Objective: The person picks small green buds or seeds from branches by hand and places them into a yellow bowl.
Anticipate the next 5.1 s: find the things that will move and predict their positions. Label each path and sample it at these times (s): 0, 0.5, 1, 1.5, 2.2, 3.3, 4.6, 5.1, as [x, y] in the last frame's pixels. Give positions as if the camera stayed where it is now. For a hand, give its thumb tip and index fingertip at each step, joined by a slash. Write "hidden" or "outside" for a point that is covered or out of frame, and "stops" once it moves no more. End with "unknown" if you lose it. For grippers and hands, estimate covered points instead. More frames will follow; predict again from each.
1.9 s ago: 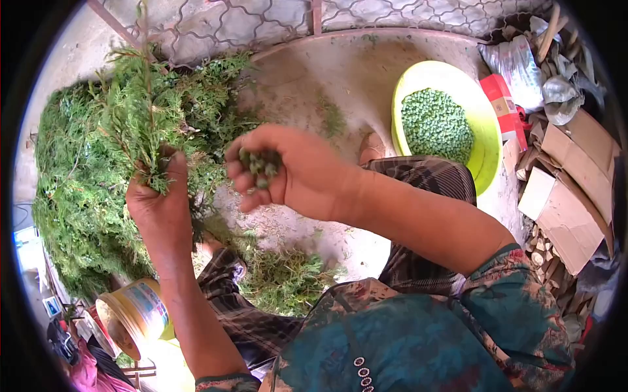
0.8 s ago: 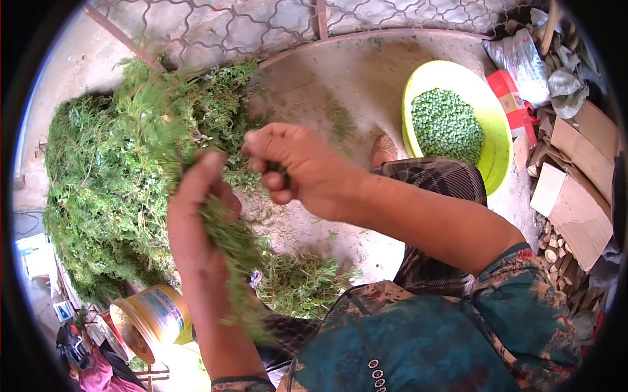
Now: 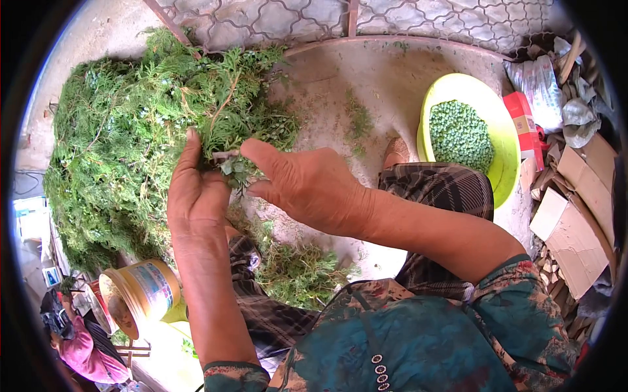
leafy cypress sprig: [224, 122] [233, 112] [231, 110] [228, 112] [217, 113] [156, 144] [294, 241] hidden
handful of green buds: [306, 146] [312, 142] [319, 137] hidden hidden [328, 123] [384, 128] [403, 95]
left hand: [194, 132]/[206, 127] [201, 128]/[205, 124] [196, 136]/[201, 131] [192, 135]/[198, 130] [177, 130]/[186, 125] [132, 148]/[142, 142] [289, 245]/[289, 240] [284, 166]/[283, 163]
right hand: [257, 193]/[256, 159] [263, 125]/[276, 129] [301, 87]/[299, 120] [247, 163]/[261, 178] [498, 134]/[502, 121] [325, 93]/[320, 107] [360, 100]/[347, 114] [401, 69]/[385, 84]

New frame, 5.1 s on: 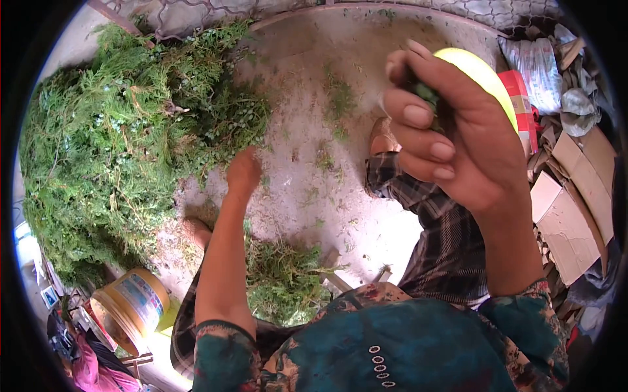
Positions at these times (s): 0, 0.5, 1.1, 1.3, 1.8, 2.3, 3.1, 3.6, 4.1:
forked cypress branch with buds: [238, 122] [241, 119] [238, 94] [251, 128] [236, 164] [262, 210] [229, 192] [209, 215] [206, 221]
handful of green buds: hidden hidden hidden hidden [368, 86] [385, 90] [417, 98] hidden hidden
left hand: [255, 161]/[254, 157] [240, 141]/[234, 133] [209, 114]/[211, 89] [195, 148]/[198, 115] [177, 206]/[195, 175] [188, 238]/[211, 216] [161, 233]/[170, 210] [173, 244]/[182, 212] [174, 228]/[178, 208]
right hand: [421, 51]/[394, 76] [482, 59]/[484, 42] [345, 92]/[356, 71] [312, 103]/[329, 85] [363, 39]/[340, 58] [312, 151]/[300, 138] [391, 51]/[376, 71] [264, 213]/[284, 169] [250, 174]/[251, 142]

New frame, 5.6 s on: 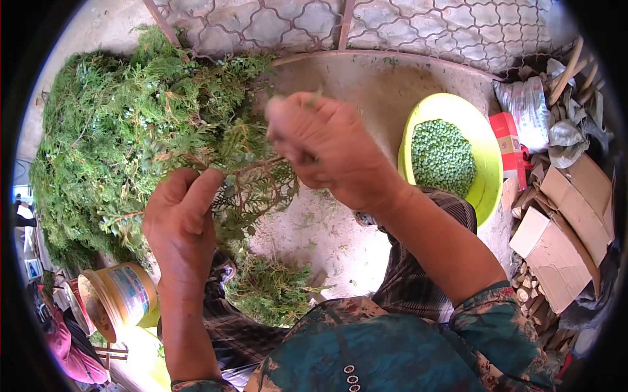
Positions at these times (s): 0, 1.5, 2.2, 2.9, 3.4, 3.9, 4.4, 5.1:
forked cypress branch with buds: [234, 176] [245, 167] [211, 175] [201, 163] [191, 163] [201, 162] [174, 178] [198, 177]
handful of green buds: [304, 154] [348, 107] hidden hidden [230, 152] [249, 158] [264, 163] [258, 152]
left hand: [200, 197]/[214, 174] [210, 195]/[223, 172] [197, 185]/[209, 155] [195, 166]/[227, 163] [181, 164]/[185, 147] [202, 170]/[218, 169] [166, 162]/[179, 144] [232, 169]/[227, 166]
right hand: [281, 118]/[274, 135] [348, 62]/[326, 83] [365, 106]/[359, 102] [230, 179]/[231, 157] [253, 132]/[240, 137] [219, 175]/[227, 177] [272, 119]/[241, 148] [277, 121]/[253, 130]

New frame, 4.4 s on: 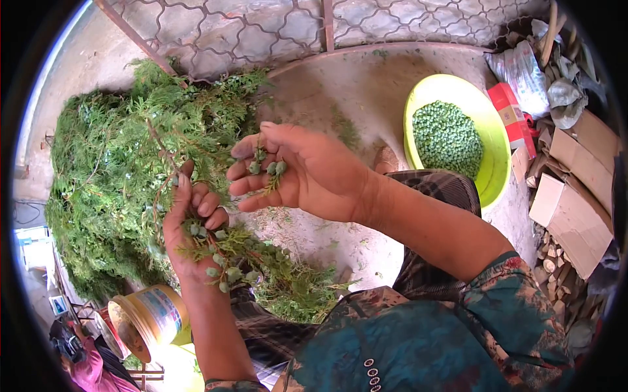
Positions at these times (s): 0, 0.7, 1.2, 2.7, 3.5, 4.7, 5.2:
forked cypress branch with buds: [191, 191] [212, 186] [219, 185] [221, 178] [229, 198] [230, 170] [224, 172]
left hand: [182, 178]/[192, 161] [241, 174]/[237, 174] [241, 179]/[238, 180] [256, 188]/[251, 186] [191, 173]/[203, 186] [232, 169]/[259, 175] [217, 166]/[218, 169]
right hand: [267, 126]/[245, 155] [273, 128]/[254, 139] [260, 154]/[260, 158] [259, 208]/[257, 211] [271, 144]/[275, 145] [258, 184]/[274, 176] [253, 221]/[265, 211]

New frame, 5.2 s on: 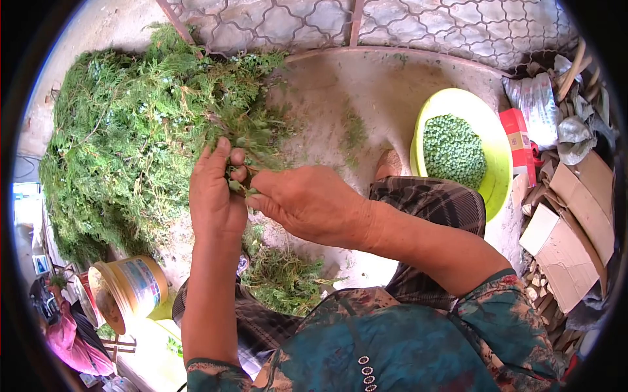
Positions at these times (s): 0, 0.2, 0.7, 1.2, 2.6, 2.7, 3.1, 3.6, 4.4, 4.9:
forked cypress branch with buds: [234, 147] [221, 149] [204, 140] [191, 139] [197, 142] [204, 143] [208, 148] [205, 148] [213, 147] [221, 142]
handful of green buds: hidden hidden hidden hidden hidden hidden [250, 179] [248, 178] [265, 216] [468, 182]
left hand: [227, 140]/[227, 143] [198, 137]/[199, 139] [193, 136]/[196, 138] [174, 145]/[179, 142] [170, 142]/[177, 137] [172, 142]/[178, 137] [185, 143]/[193, 140] [183, 145]/[192, 142] [192, 144]/[193, 142] [185, 132]/[191, 127]
right hand: [257, 203]/[271, 194] [247, 206]/[261, 217] [230, 179]/[243, 166] [218, 183]/[218, 181] [258, 176]/[258, 173] [262, 175]/[260, 164] [238, 197]/[237, 172] [228, 194]/[235, 173] [247, 195]/[245, 212] [470, 164]/[461, 150]

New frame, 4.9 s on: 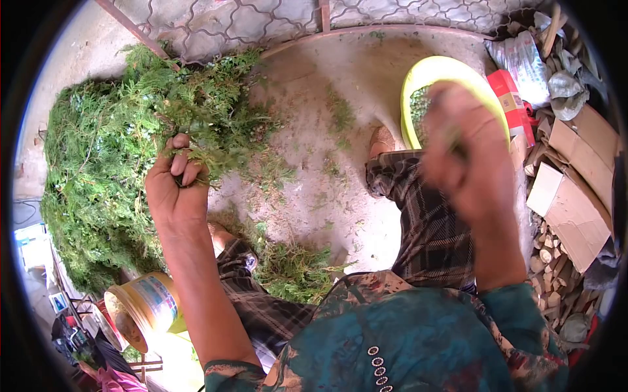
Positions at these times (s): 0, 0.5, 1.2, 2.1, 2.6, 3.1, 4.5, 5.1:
forked cypress branch with buds: [201, 145] [242, 133] [217, 137] [215, 179] [208, 188] [233, 197] [246, 183] [231, 186]
small cluster of green buds: hidden hidden hidden hidden [257, 151] [270, 123] hidden [261, 136]
left hand: [166, 142]/[170, 137] [193, 129]/[194, 137] [202, 129]/[206, 150] [161, 133]/[176, 129] [149, 135]/[157, 146] [155, 135]/[169, 132] [236, 133]/[231, 126] [206, 135]/[203, 135]
right hand: [449, 120]/[437, 108] [320, 124]/[310, 73] [233, 136]/[235, 125] [221, 124]/[229, 132] [244, 132]/[248, 155] [257, 95]/[247, 130] [243, 121]/[232, 128] [251, 120]/[245, 124]

